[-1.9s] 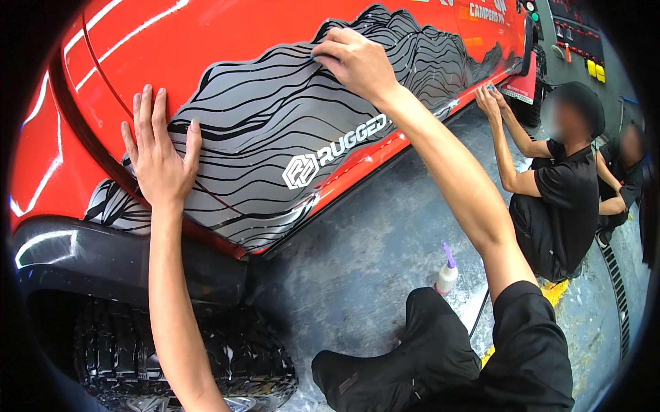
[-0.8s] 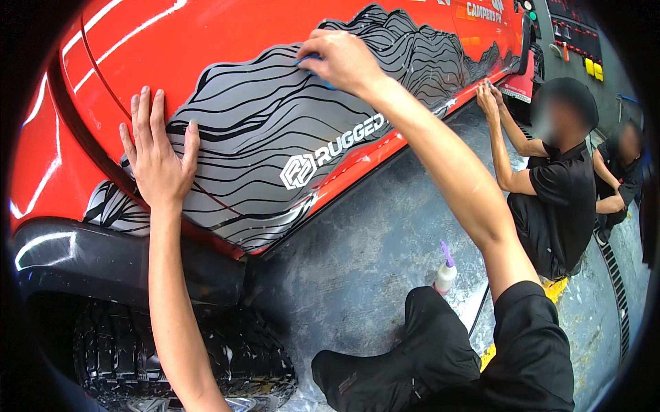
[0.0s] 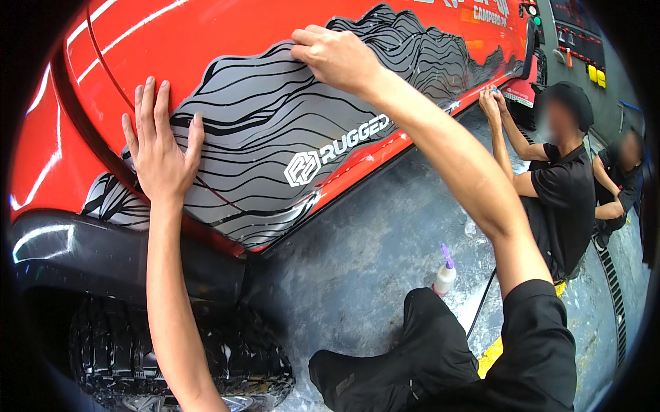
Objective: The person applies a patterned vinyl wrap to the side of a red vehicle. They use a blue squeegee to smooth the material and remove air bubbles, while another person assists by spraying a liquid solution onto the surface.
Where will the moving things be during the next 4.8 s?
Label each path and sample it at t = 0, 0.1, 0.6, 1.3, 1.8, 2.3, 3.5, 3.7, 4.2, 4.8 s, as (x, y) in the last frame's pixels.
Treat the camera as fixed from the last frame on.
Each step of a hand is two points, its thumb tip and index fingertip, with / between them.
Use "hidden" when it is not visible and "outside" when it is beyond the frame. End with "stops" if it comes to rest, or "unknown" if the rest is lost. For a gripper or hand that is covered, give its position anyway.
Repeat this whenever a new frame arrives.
blue squeegee: (332, 64) (333, 64) (339, 62) (280, 71) (309, 87) (261, 100) (362, 317) (365, 306) (360, 311) (352, 312)
right hand: (308, 57)/(303, 55) (307, 58)/(303, 56) (317, 53)/(311, 47) (266, 63)/(266, 54) (291, 82)/(292, 73) (246, 94)/(245, 83) (360, 318)/(361, 314) (359, 309)/(361, 307) (348, 315)/(356, 312) (355, 286)/(360, 301)

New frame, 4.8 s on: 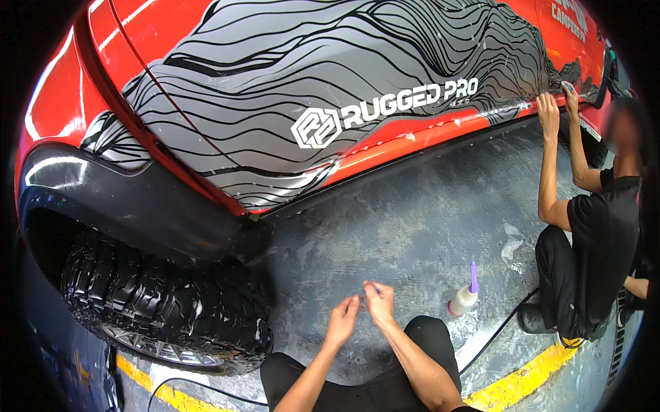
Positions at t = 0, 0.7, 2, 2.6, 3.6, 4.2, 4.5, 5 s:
blue squeegee: (355, 305) (344, 305) (365, 299) (350, 313) (342, 305) stops
left hand: (355, 295)/(359, 294) (345, 303)/(348, 302) (356, 302)/(363, 309) (339, 299)/(352, 311) (340, 306)/(345, 311) (346, 313)/(345, 308) (344, 308)/(343, 316) (334, 307)/(337, 307)
right hand: (366, 279)/(366, 297) (344, 297)/(341, 306) (360, 290)/(358, 300) (357, 306)/(346, 295) (344, 305)/(340, 304) (339, 312)/(347, 309) (344, 303)/(348, 304) (345, 299)/(346, 304)

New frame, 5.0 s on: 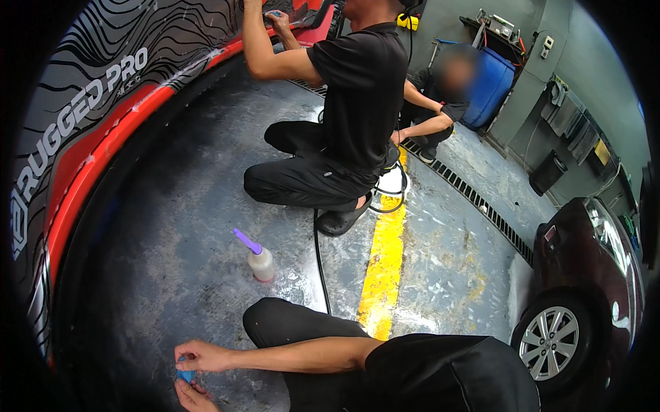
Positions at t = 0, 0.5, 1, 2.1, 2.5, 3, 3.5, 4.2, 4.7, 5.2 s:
blue squeegee: (186, 373) (182, 371) (192, 377) (194, 385) (194, 380) (185, 375) (184, 370) (193, 371) (190, 362) (174, 331)
left hand: (181, 380)/(185, 376) (174, 378)/(177, 376) (175, 380)/(179, 378) (176, 379)/(178, 376) (182, 378)/(181, 374) (190, 372)/(196, 372) (194, 372)/(193, 372) (205, 374)/(209, 382) (194, 369)/(206, 376) (189, 347)/(176, 343)
right hand: (178, 366)/(184, 368) (181, 371)/(184, 365) (186, 382)/(192, 376) (179, 379)/(182, 377) (177, 374)/(181, 377) (176, 367)/(183, 369) (174, 367)/(186, 367) (188, 376)/(189, 372) (178, 357)/(177, 355) (173, 325)/(167, 327)

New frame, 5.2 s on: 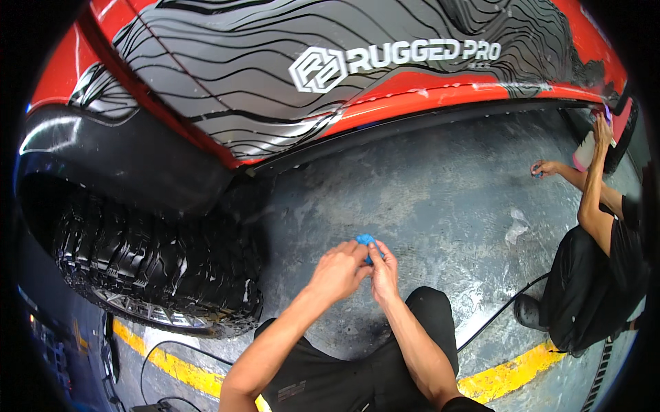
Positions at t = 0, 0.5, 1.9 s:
blue squeegee: (368, 248) (388, 239) (325, 84)
left hand: (365, 267)/(360, 255) (265, 37)/outside outside
right hand: (371, 244)/(364, 240) (387, 233)/(382, 229) (331, 99)/(309, 66)

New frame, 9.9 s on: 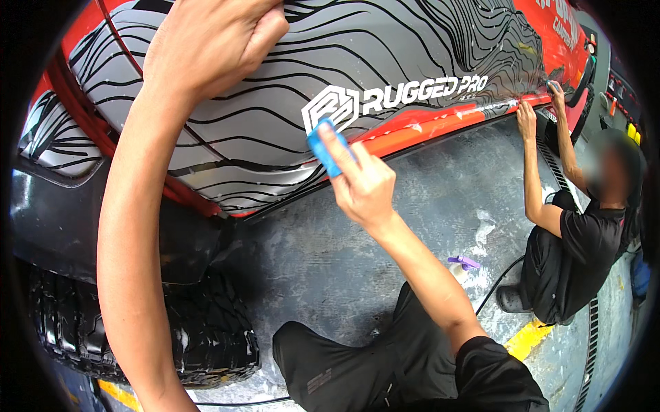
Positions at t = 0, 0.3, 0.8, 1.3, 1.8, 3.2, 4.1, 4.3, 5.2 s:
blue squeegee: (330, 147) (340, 150) (338, 138) (354, 129) (352, 143) (362, 128) (356, 127) (346, 127) (325, 139)
left hand: (279, 4)/outside (277, 5)/outside (275, 7)/outside (272, 7)/outside (270, 6)/outside (276, 3)/outside (276, 6)/outside outside (250, 9)/outside
right hand: (331, 167)/(321, 127) (351, 165)/(337, 128) (348, 155)/(326, 121) (358, 149)/(347, 113) (357, 156)/(346, 121) (362, 140)/(352, 105) (355, 143)/(349, 101) (347, 143)/(341, 102) (334, 151)/(323, 105)

